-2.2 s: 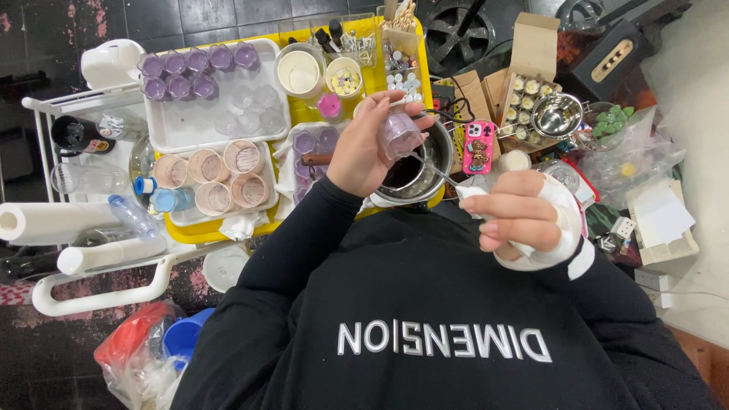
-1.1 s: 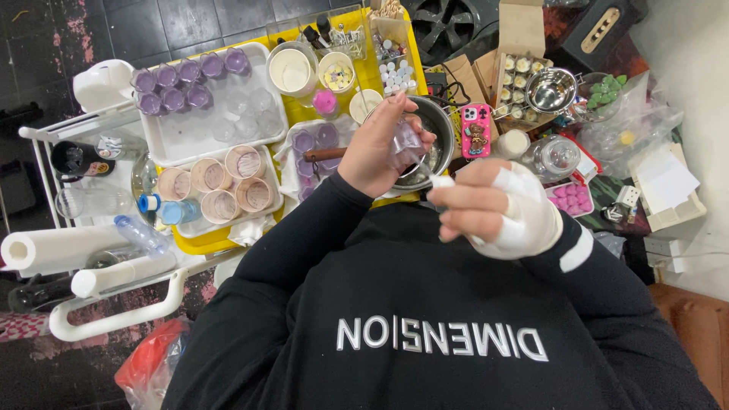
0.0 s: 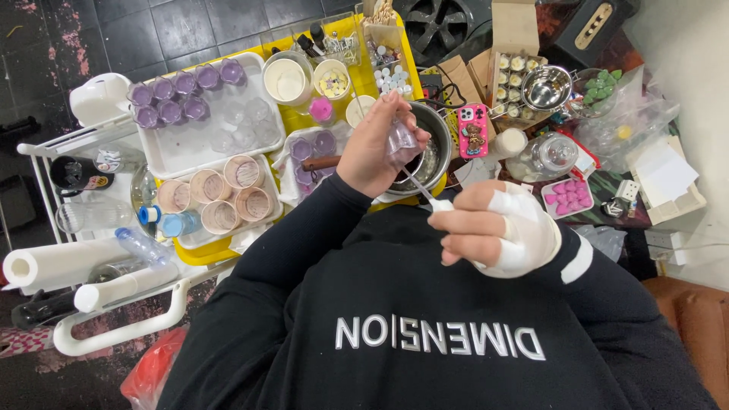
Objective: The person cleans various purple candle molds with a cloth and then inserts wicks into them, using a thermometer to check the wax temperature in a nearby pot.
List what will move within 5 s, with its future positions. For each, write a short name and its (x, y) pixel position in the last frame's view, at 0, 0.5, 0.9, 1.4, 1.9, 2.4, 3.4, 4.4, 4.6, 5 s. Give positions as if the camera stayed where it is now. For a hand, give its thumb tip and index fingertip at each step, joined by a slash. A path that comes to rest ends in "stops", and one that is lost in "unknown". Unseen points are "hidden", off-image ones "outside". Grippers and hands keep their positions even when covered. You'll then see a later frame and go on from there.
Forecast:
translucent purple candle mold: (401, 143) (408, 142) (408, 143) (397, 143) (392, 140) (383, 137) (378, 134) stops
thin metal tool with white tissue: (433, 200) (446, 196) (448, 173) (454, 171) (453, 172) (451, 183) (439, 176) (447, 170) (433, 158) (432, 160)
left hand: (391, 95)/(406, 111) (393, 94)/(409, 111) (387, 98)/(406, 114) (372, 103)/(390, 114) (367, 103)/(385, 115) (356, 101)/(373, 106) (343, 98)/(367, 105) stops
right hand: (435, 251)/(450, 237) (450, 249)/(466, 233) (454, 207)/(474, 201) (471, 202)/(493, 193) (472, 202)/(494, 195) (478, 207)/(498, 198) (459, 207)/(475, 197) (481, 194)/(497, 185) (460, 183)/(474, 178) (461, 188)/(476, 180)

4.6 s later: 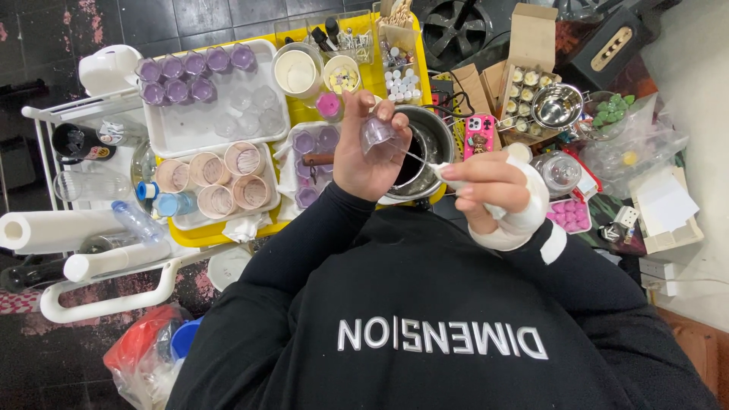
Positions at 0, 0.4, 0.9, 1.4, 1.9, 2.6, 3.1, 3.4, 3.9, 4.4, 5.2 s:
translucent purple candle mold: (379, 138) (379, 138) (380, 138) (382, 137) (392, 137) (392, 140) (396, 130) (398, 138) (407, 139) (407, 141) (403, 144)
thin metal tool with white tissue: (433, 166) (432, 169) (431, 170) (435, 178) (425, 174) (429, 193) (460, 176) (455, 167) (442, 183) (445, 190) (437, 188)
left hand: (345, 96)/(370, 107) (346, 98)/(371, 107) (347, 98)/(372, 107) (354, 97)/(374, 108) (375, 97)/(395, 104) (373, 99)/(394, 111) (368, 108)/(383, 97) (379, 100)/(394, 96) (389, 96)/(406, 115) (382, 94)/(414, 119) (375, 98)/(409, 126)
right hand: (457, 195)/(471, 192) (457, 200)/(473, 194) (449, 203)/(468, 196) (454, 212)/(473, 208) (427, 221)/(447, 212) (434, 240)/(447, 230) (472, 213)/(501, 209) (462, 199)/(488, 196) (440, 226)/(459, 220) (447, 237)/(465, 229) (439, 232)/(453, 224)

